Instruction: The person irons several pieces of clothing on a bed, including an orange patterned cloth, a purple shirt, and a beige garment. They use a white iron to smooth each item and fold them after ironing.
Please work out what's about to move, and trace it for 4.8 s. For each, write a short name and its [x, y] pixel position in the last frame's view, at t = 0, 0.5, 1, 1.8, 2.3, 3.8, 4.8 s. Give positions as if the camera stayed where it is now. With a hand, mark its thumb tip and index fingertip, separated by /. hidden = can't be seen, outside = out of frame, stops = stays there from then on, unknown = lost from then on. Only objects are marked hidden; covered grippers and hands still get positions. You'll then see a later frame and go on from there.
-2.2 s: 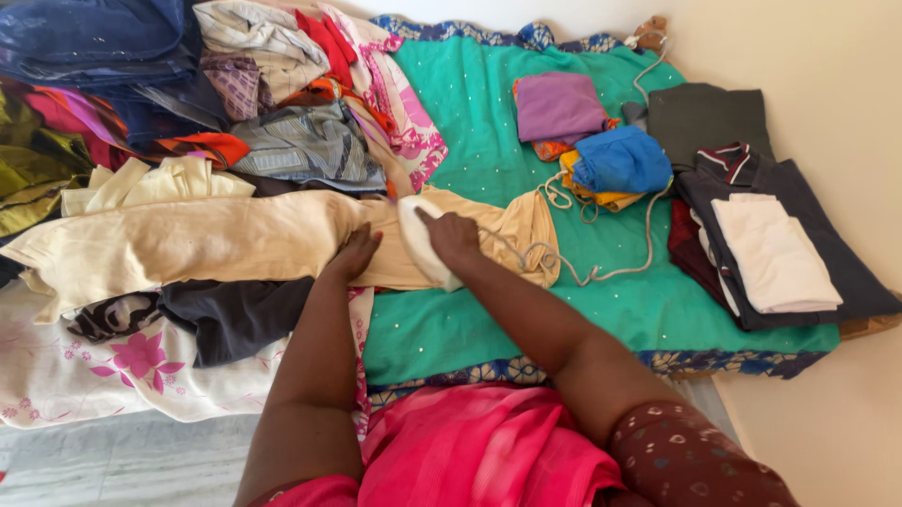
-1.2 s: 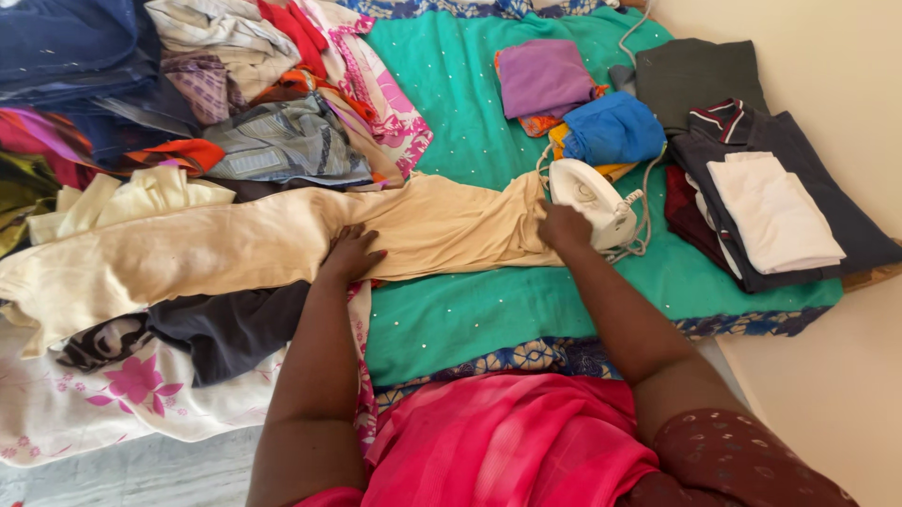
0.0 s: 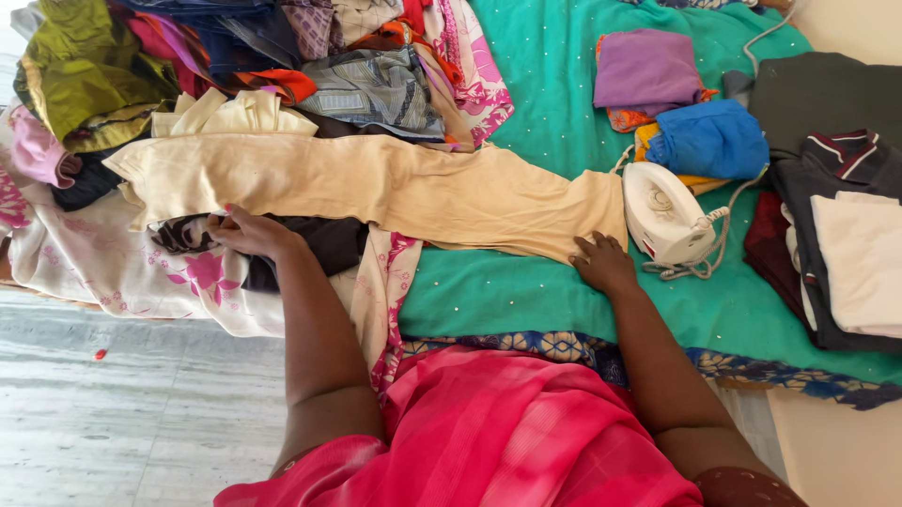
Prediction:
beige leggings: [388, 183] [417, 192] [415, 188] [505, 206] [508, 208] [486, 200] [481, 195]
pale cream folded cloth: [233, 117] [262, 129] [253, 121] [432, 143] [408, 152] [199, 188] [199, 188]
left hand: [222, 204]/[206, 211] [195, 187]/[219, 176] [216, 163]/[212, 155] [392, 178]/[365, 129] [406, 202]/[408, 146] [491, 197]/[483, 176] [493, 197]/[484, 170]

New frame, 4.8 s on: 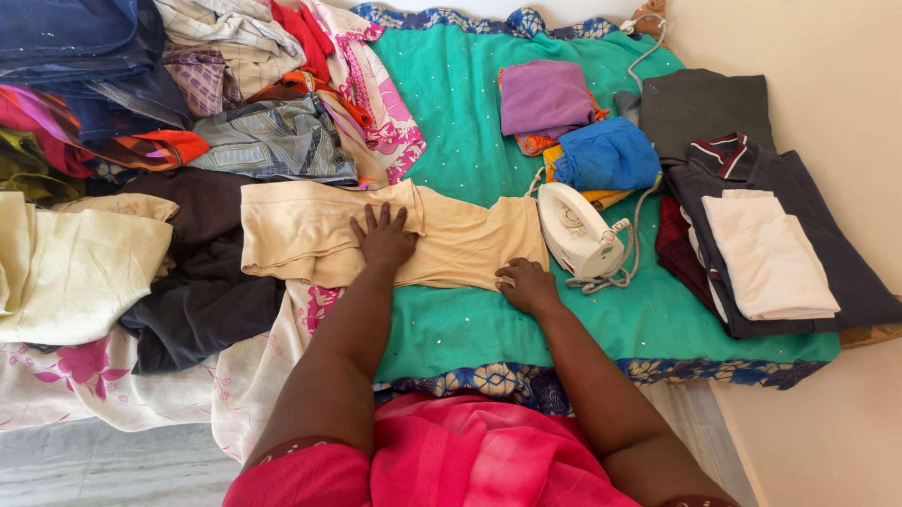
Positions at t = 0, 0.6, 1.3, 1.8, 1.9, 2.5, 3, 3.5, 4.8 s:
white iron: [579, 231] [579, 231] [579, 231] [579, 231] [579, 231] [579, 231] [579, 231] [573, 226] [518, 248]
beige leggings: [402, 237] [398, 240] [299, 240] [271, 243] [323, 247] [384, 243] [385, 242] [402, 248] [388, 244]
left hand: [417, 235]/[404, 208] [269, 182]/[286, 161] outside outside [181, 160]/[173, 133] [230, 230]/[202, 237] [226, 225]/[220, 224] [244, 233]/[230, 244] [231, 239]/[229, 244]
right hand: [499, 286]/[500, 275] [499, 285]/[498, 275] [501, 286]/[500, 276] [503, 287]/[504, 277] [505, 288]/[506, 278] [501, 286]/[502, 276] [524, 256]/[525, 238] [576, 211]/[575, 172] [536, 229]/[502, 212]

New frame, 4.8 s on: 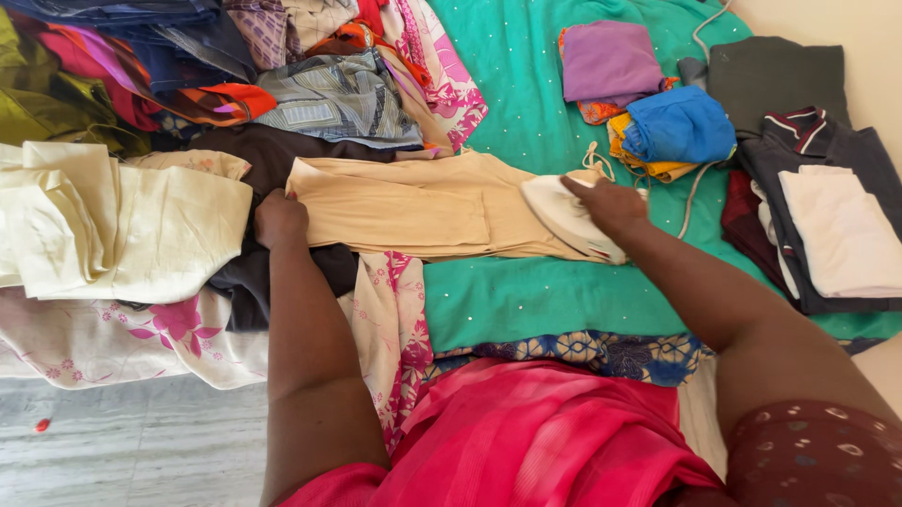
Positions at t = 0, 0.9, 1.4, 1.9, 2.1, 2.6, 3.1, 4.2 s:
white iron: [578, 215] [462, 210] [598, 218] [678, 224] [666, 224] [660, 223] [665, 214] [454, 224]
beige leggings: [444, 206] [444, 215] [448, 207] [467, 212] [463, 210] [513, 219] stops
left hand: [293, 193]/[290, 198] [292, 196]/[286, 201] [294, 193]/[286, 200] [294, 197]/[286, 202] [297, 186]/[288, 192] [475, 189]/[466, 188] [406, 215]/[387, 225] [418, 253]/[412, 246]
right hand: [600, 197]/[565, 177] [477, 190]/[448, 172] [619, 200]/[593, 176] [700, 205]/[687, 180] [692, 207]/[678, 183] [683, 206]/[672, 179] [676, 202]/[671, 168] [457, 212]/[441, 182]

